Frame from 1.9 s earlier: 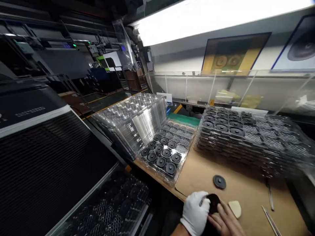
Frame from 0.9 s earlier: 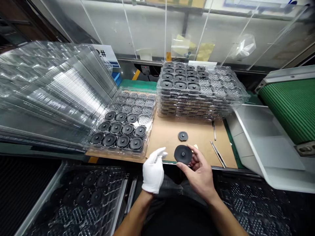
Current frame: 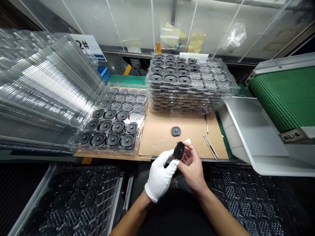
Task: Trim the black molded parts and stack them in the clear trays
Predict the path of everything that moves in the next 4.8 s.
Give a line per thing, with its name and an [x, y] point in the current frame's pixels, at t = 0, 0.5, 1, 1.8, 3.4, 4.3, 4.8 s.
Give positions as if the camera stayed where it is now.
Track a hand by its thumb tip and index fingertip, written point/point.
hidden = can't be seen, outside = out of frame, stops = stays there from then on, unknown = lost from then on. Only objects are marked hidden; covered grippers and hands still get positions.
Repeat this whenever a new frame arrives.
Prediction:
black molded disc: [179, 151] [165, 145] [172, 151] [174, 150] hidden [192, 174] [184, 168]
metal tweezers: [210, 146] [207, 141] [193, 153] [187, 157] [214, 146] [219, 151] [219, 151]
left hand: [176, 158]/[178, 151] [165, 149]/[165, 146] [170, 161]/[173, 148] [172, 164]/[175, 152] unknown
right hand: [174, 160]/[183, 144] [200, 144]/[202, 138] [191, 159]/[186, 151] [178, 164]/[194, 165] [214, 149]/[213, 141] [201, 169]/[194, 163] [192, 164]/[187, 159]

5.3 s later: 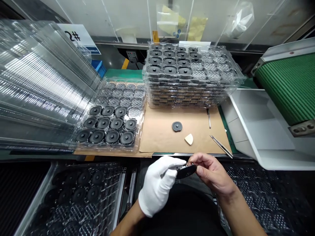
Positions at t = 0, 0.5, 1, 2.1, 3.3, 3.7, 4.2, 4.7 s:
black molded disc: [186, 172] [183, 164] [176, 153] [162, 146] [163, 148] [164, 147] [163, 146] [166, 148]
cream wedge sponge: [189, 139] [189, 139] [189, 139] [190, 139] [204, 151] [210, 143] [191, 152] [182, 155]
left hand: [179, 169]/[185, 165] [181, 164]/[182, 164] [178, 159]/[178, 152] [161, 151]/[162, 147] [163, 153]/[162, 150] [164, 152]/[163, 148] [164, 152]/[164, 149] [167, 154]/[167, 152]
right hand: [197, 169]/[191, 162] [191, 154]/[184, 152] [178, 167]/[182, 139] [186, 149]/[188, 134] [206, 155]/[203, 149] [215, 138]/[205, 140] [188, 157]/[190, 146] [187, 156]/[181, 148]

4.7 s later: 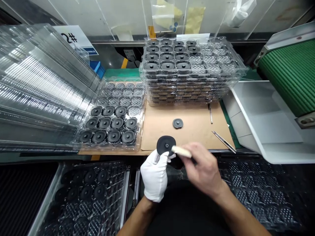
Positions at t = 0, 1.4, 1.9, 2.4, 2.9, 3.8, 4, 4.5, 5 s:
black molded disc: [166, 146] [177, 166] [176, 165] [175, 161] [169, 142] [172, 142] [169, 139] [175, 143] [176, 144]
cream wedge sponge: [182, 151] [181, 158] [189, 157] [186, 158] [178, 159] [198, 126] [190, 143] [189, 143] [198, 141]
left hand: [167, 151]/[167, 149] [170, 160]/[178, 158] [171, 157]/[179, 159] [166, 153]/[175, 154] [163, 144]/[166, 143] [170, 148]/[172, 146] [170, 145]/[170, 140] [174, 148]/[175, 143] [174, 147]/[177, 145]
right hand: [186, 153]/[181, 145] [184, 159]/[177, 157] [193, 160]/[186, 159] [193, 159]/[183, 158] [184, 165]/[174, 159] [200, 133]/[195, 126] [193, 146]/[188, 139] [195, 147]/[187, 140] [198, 144]/[194, 138]

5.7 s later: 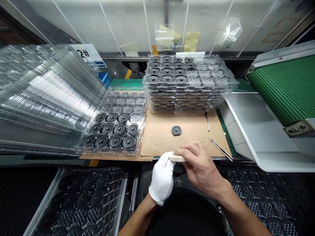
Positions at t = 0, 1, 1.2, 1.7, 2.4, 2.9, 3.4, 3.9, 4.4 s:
black molded disc: [178, 167] [172, 147] [172, 149] [170, 146] [177, 155] [172, 150] [163, 144] [161, 146] [169, 148]
cream wedge sponge: [177, 158] [181, 152] [174, 155] [179, 154] [183, 150] [191, 146] [199, 143] [183, 151] [185, 153]
left hand: [172, 157]/[179, 154] [173, 152]/[173, 147] [173, 154]/[173, 149] [170, 151]/[171, 148] [173, 158]/[176, 152] [170, 155]/[174, 155] [163, 149]/[166, 150] [162, 152]/[164, 155] [171, 155]/[173, 153]
right hand: [185, 158]/[176, 156] [185, 156]/[180, 150] [181, 154]/[175, 149] [186, 158]/[181, 152] [191, 153]/[184, 149] [194, 149]/[193, 143] [195, 147]/[195, 141] [185, 151]/[186, 147] [179, 161]/[181, 138]

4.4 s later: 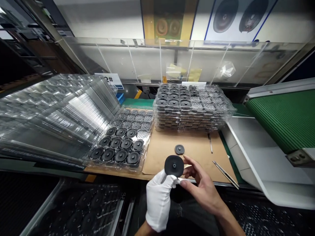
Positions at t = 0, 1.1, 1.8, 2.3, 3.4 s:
black molded disc: [174, 166] [179, 180] [181, 175] [184, 175] [183, 179]
left hand: [175, 173]/[177, 171] [179, 164]/[177, 177] [187, 184]/[186, 176] [185, 186]/[181, 165] [183, 178]/[185, 179]
right hand: [183, 180]/[186, 157] [180, 190]/[177, 173] [188, 172]/[181, 167] [191, 170]/[184, 166] [190, 178]/[185, 174]

